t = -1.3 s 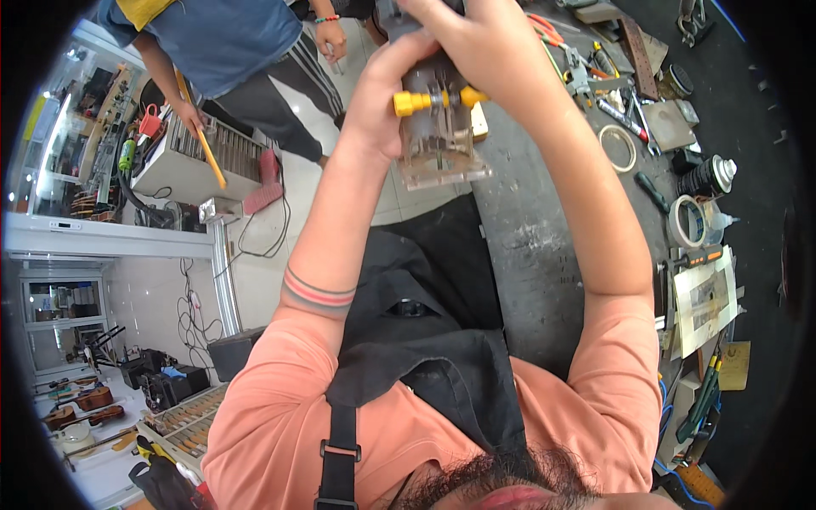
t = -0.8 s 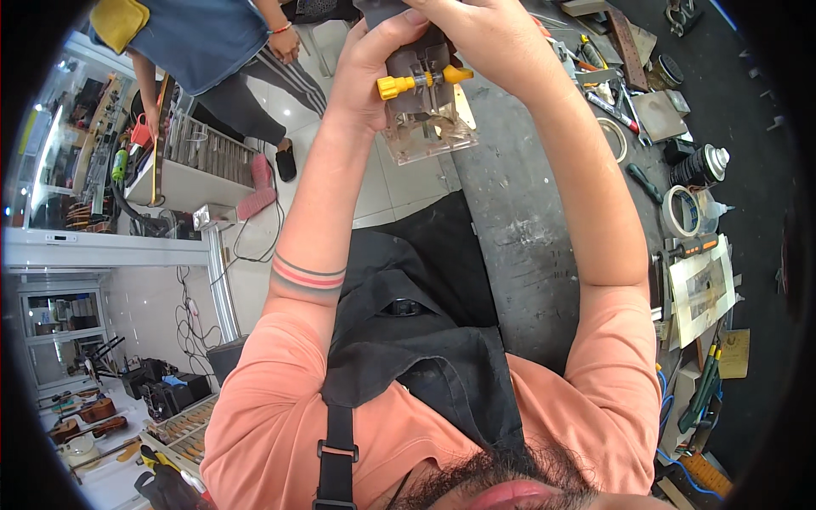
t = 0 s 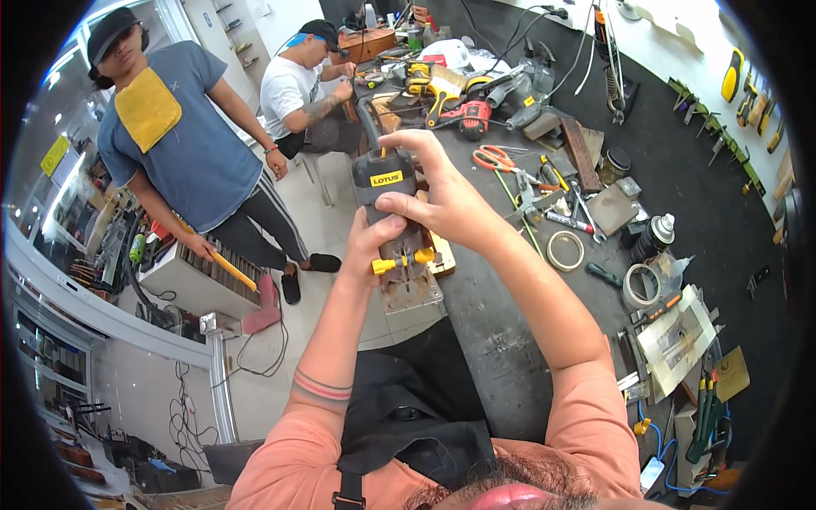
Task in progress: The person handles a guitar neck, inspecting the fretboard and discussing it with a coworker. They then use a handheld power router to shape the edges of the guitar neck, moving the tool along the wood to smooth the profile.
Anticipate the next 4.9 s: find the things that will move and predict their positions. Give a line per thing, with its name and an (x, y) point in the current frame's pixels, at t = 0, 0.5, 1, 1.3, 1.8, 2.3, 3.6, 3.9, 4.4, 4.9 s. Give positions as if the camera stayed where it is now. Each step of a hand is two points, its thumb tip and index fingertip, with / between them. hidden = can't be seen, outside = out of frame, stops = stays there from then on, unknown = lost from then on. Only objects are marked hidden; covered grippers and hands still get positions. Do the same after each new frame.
grey Lotus trim router: (395, 223) (398, 222) (394, 222) (350, 264) (292, 262) (405, 203) (421, 203) (351, 191) (351, 201) (342, 212)
wooden guitar neck: (440, 251) (440, 251) (440, 251) (440, 251) (440, 251) (440, 251) (440, 257) (418, 191) (424, 194) (429, 198)
left hand: (401, 221)/(414, 194) (408, 209)/(419, 188) (403, 223)/(404, 185) (360, 267)/(353, 209) (284, 283)/(310, 228) (413, 206)/(427, 173) (414, 199)/(437, 174) (328, 197)/(367, 162) (328, 209)/(370, 171) (323, 227)/(367, 185)
right hand: (383, 207)/(388, 148) (384, 200)/(379, 144) (384, 215)/(367, 154) (336, 276)/(324, 194) (339, 316)/(325, 214) (451, 266)/(444, 198) (453, 277)/(453, 216) (441, 285)/(424, 228) (443, 285)/(430, 237) (437, 241)/(432, 218)

